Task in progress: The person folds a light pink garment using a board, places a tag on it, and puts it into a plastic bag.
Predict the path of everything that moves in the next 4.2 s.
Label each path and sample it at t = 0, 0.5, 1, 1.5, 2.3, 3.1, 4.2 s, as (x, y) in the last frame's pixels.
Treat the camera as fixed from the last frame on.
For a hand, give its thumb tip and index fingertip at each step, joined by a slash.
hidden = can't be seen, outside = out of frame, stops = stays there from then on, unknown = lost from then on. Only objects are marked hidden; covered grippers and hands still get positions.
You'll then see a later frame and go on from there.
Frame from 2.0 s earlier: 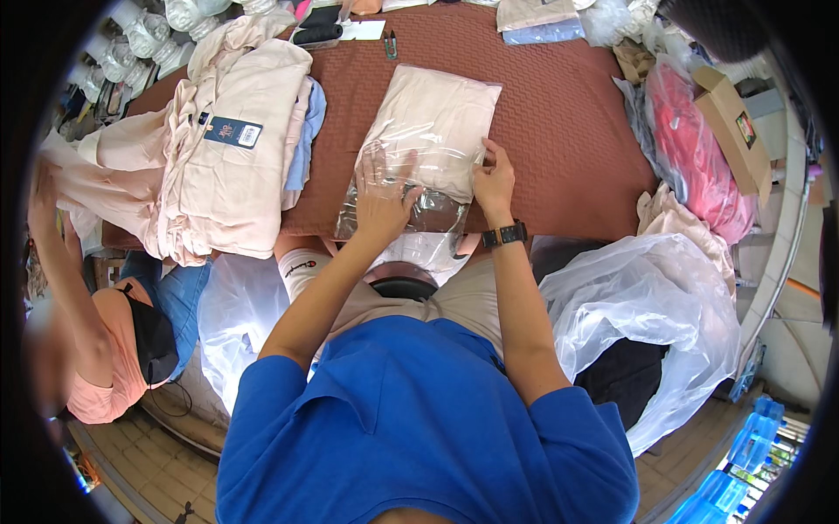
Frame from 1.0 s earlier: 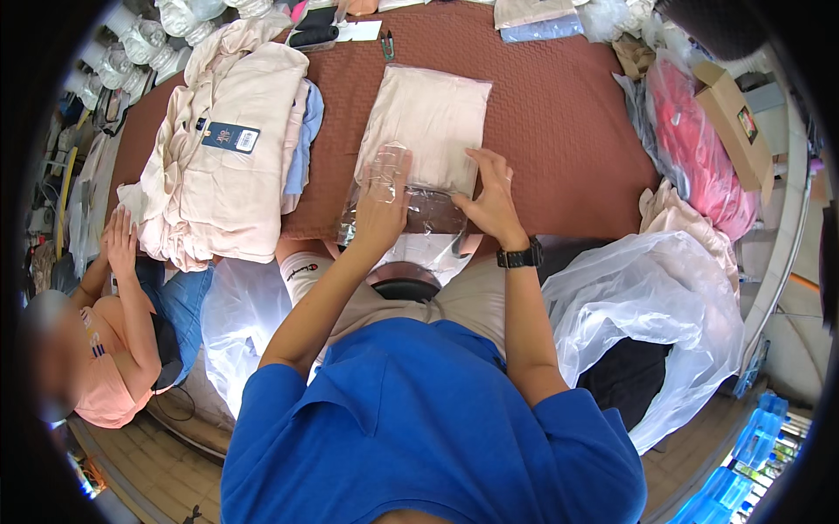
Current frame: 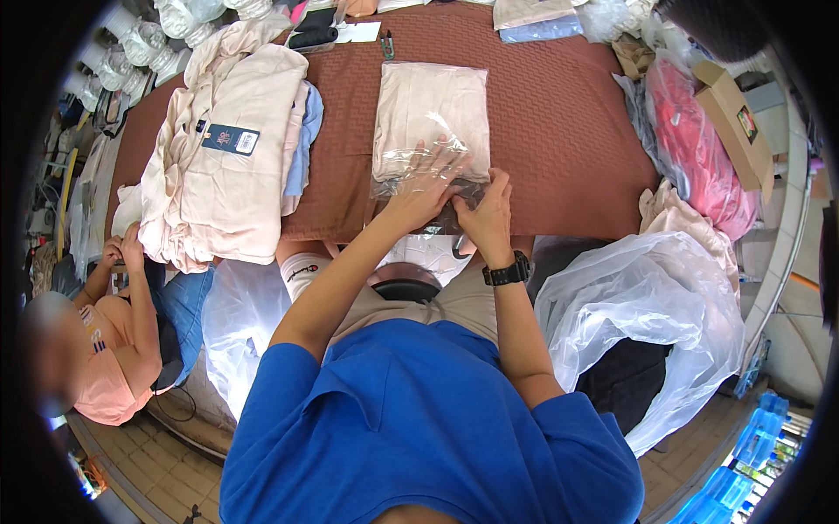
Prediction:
left hand: (457, 185)/(470, 154) (463, 183)/(475, 172) (449, 162)/(428, 123) (445, 165)/(428, 128) (393, 208)/(407, 171) (379, 218)/(391, 195) (368, 178)/(377, 170)
right hand: (470, 195)/(492, 169) (494, 199)/(499, 183) (436, 111)/(438, 88) (430, 129)/(435, 100) (483, 204)/(490, 166) (493, 216)/(496, 190) (484, 203)/(481, 186)

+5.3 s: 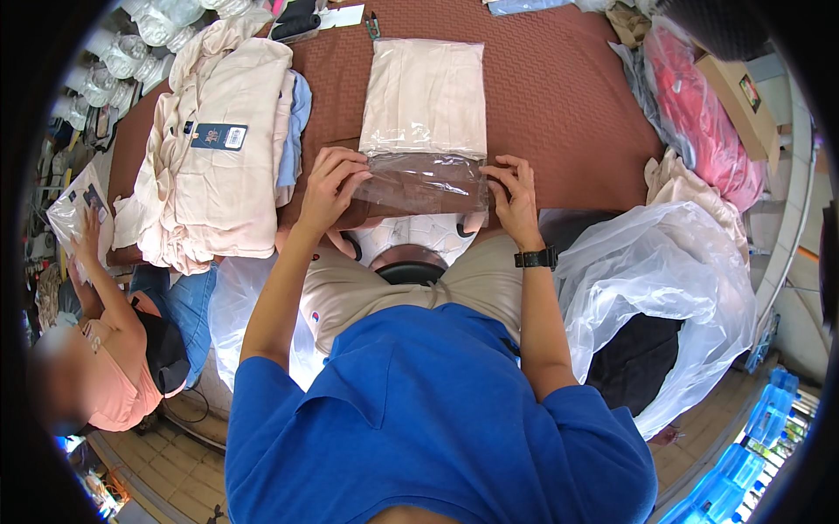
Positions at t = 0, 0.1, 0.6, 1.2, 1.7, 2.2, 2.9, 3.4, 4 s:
left hand: (365, 173)/(364, 166) (365, 172)/(364, 166) (362, 170)/(365, 163) (358, 162)/(365, 157) (362, 145)/(362, 147) (363, 134)/(359, 147) (363, 140)/(352, 146) (435, 113)/(430, 79) (434, 120)/(426, 84)
right hand: (492, 184)/(486, 170) (491, 184)/(486, 169) (489, 181)/(489, 169) (485, 169)/(483, 162) (490, 150)/(489, 154) (490, 133)/(491, 148) (485, 137)/(496, 143) (447, 106)/(447, 80) (442, 107)/(438, 83)

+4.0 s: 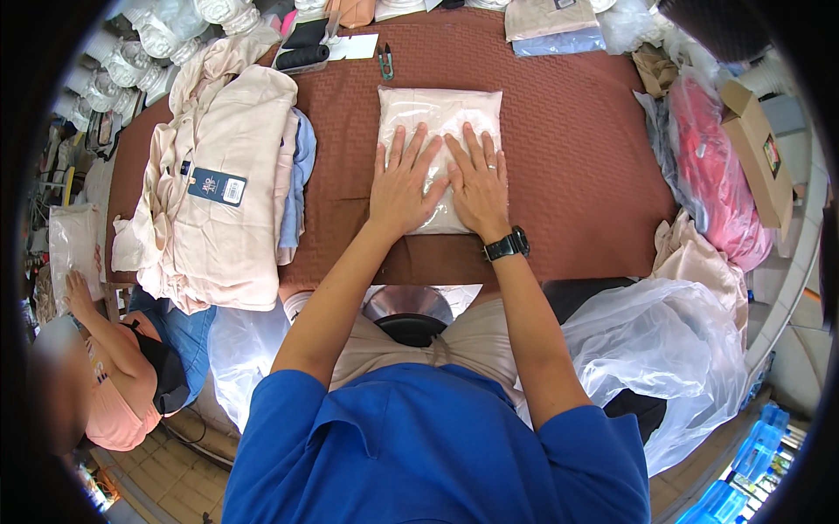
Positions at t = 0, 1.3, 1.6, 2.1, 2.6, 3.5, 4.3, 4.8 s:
left hand: (444, 179)/(439, 138) (443, 181)/(439, 139) (441, 174)/(436, 135) (433, 130)/(421, 99) (431, 141)/(428, 109) (428, 121)/(428, 94) (438, 162)/(434, 127) (427, 135)/(415, 110)

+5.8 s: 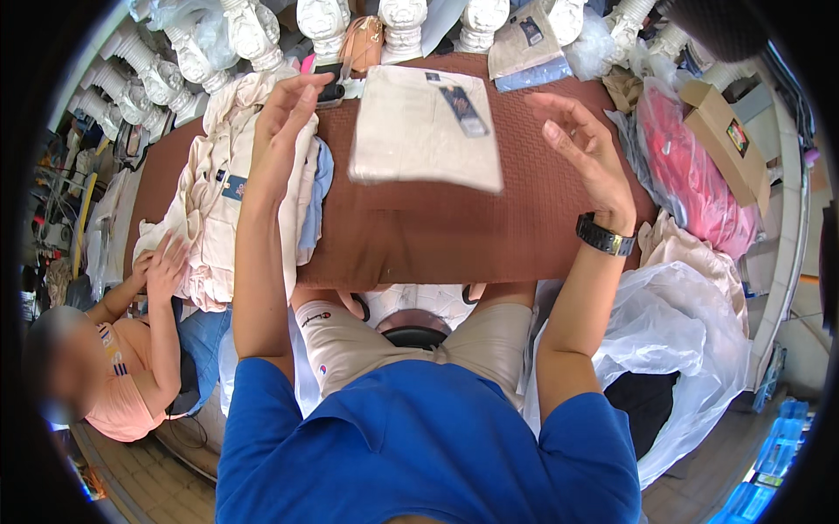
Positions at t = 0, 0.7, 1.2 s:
light pink garment in a clear plastic bag: (425, 128) (420, 162) (418, 161)
right hand: (540, 115)/(533, 97) (429, 179)/(430, 157) (482, 168)/(490, 163)

